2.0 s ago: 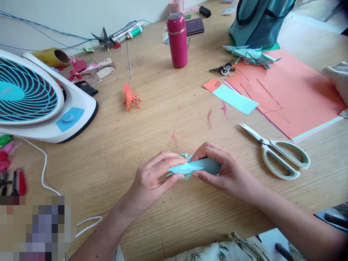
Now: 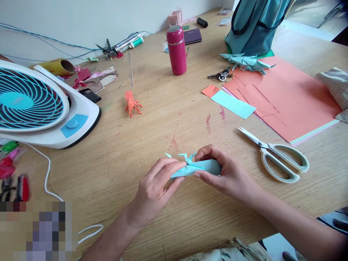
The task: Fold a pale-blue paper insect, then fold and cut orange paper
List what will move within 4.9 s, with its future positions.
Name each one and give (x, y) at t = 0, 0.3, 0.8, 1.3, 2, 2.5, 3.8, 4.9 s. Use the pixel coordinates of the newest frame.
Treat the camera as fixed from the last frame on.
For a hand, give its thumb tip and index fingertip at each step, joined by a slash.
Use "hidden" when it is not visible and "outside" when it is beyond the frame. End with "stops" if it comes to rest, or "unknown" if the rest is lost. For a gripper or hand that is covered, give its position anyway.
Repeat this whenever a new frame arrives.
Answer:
pale-blue origami insect: (193, 168) (194, 169) (196, 170) (196, 172) (195, 172) (195, 172) (190, 172) (187, 171)
left hand: (179, 177)/(186, 166) (182, 180)/(187, 172) (183, 181)/(191, 172) (184, 181)/(192, 172) (183, 179)/(190, 168) (183, 177)/(189, 167) (183, 178)/(187, 169) (178, 177)/(178, 168)
right hand: (194, 174)/(194, 164) (193, 172)/(195, 168) (193, 170)/(196, 169) (196, 171)/(195, 174) (196, 172)/(193, 171) (196, 178)/(190, 170) (194, 175)/(186, 171) (192, 177)/(186, 171)

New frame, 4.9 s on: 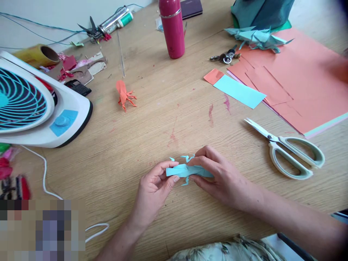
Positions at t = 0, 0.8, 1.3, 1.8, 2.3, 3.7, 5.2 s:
left hand: (178, 176)/(178, 166) (179, 177)/(176, 165) (179, 177)/(177, 167) (181, 179)/(182, 170) (179, 179)/(183, 169) (180, 180)/(183, 172) (179, 179)/(184, 169)
right hand: (193, 177)/(187, 170) (193, 180)/(186, 163) (194, 175)/(187, 167) (193, 177)/(187, 169) (192, 176)/(187, 170) (191, 175)/(186, 172) (190, 176)/(183, 173)

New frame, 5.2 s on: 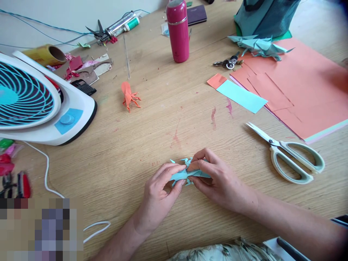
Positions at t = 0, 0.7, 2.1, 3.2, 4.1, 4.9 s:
left hand: (182, 179)/(187, 170) (183, 181)/(189, 170) (184, 181)/(186, 172) (183, 182)/(187, 175) (185, 184)/(191, 178) (184, 181)/(187, 172)
right hand: (193, 177)/(186, 173) (193, 181)/(187, 177) (193, 178)/(189, 175) (190, 176)/(189, 168) (191, 176)/(189, 165) (193, 168)/(191, 162)

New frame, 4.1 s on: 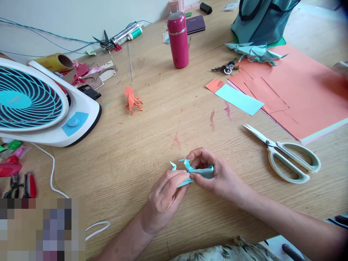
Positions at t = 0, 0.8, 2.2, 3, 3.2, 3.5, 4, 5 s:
pale-blue origami insect: (192, 173) (191, 172) (186, 169) (188, 171) (188, 171) (185, 169) (183, 171) (178, 159)
left hand: (185, 183)/(191, 177) (184, 181)/(187, 172) (184, 178)/(181, 170) (184, 179)/(184, 168) (185, 180)/(183, 168) (182, 178)/(180, 164) (162, 177)/(167, 174) (177, 170)/(172, 162)
right hand: (190, 175)/(189, 165) (193, 168)/(190, 162) (197, 155)/(193, 155) (194, 153)/(198, 158) (193, 153)/(196, 155) (193, 150)/(192, 142) (209, 149)/(207, 151) (211, 184)/(208, 188)

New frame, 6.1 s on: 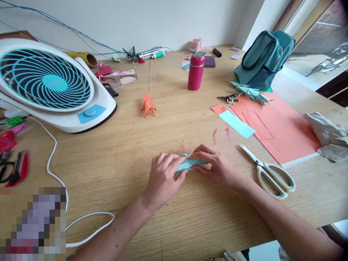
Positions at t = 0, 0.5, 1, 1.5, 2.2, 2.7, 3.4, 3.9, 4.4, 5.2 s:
pale-blue origami insect: (189, 164) (190, 163) (192, 162) (191, 161) (191, 161) (190, 162) (191, 162) (192, 163) (191, 160) (187, 157)
left hand: (184, 168)/(188, 160) (184, 168)/(188, 161) (185, 165)/(190, 165) (185, 166)/(191, 160) (184, 164)/(188, 160) (185, 166)/(189, 158) (186, 167)/(190, 159) (187, 169)/(191, 161) (180, 166)/(185, 155) (171, 157)/(172, 154)
right hand: (194, 167)/(187, 160) (194, 168)/(188, 162) (193, 166)/(187, 161) (194, 164)/(188, 159) (195, 164)/(188, 160) (193, 165)/(186, 162) (193, 165)/(188, 161) (195, 166)/(188, 159) (197, 157)/(192, 155) (208, 151)/(206, 149)

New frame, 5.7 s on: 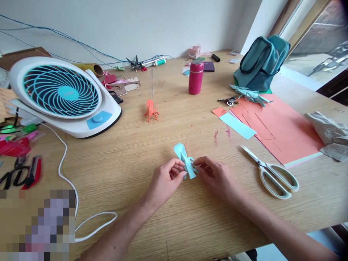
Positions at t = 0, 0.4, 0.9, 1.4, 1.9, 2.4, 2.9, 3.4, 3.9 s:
pale-blue origami insect: (185, 159) (185, 163) (186, 162) (186, 163) (189, 163) (189, 164) stops
left hand: (184, 173)/(185, 168) (170, 165)/(174, 163) (173, 166)/(177, 160) (172, 164)/(176, 164) (177, 164)/(179, 168) (178, 163)/(180, 168) (177, 161)/(179, 167) (175, 163)/(179, 167) (175, 167)/(179, 169)
right hand: (198, 169)/(195, 168) (201, 163)/(198, 163) (201, 162)/(195, 160) (200, 163)/(194, 162) (198, 166)/(193, 164) stops

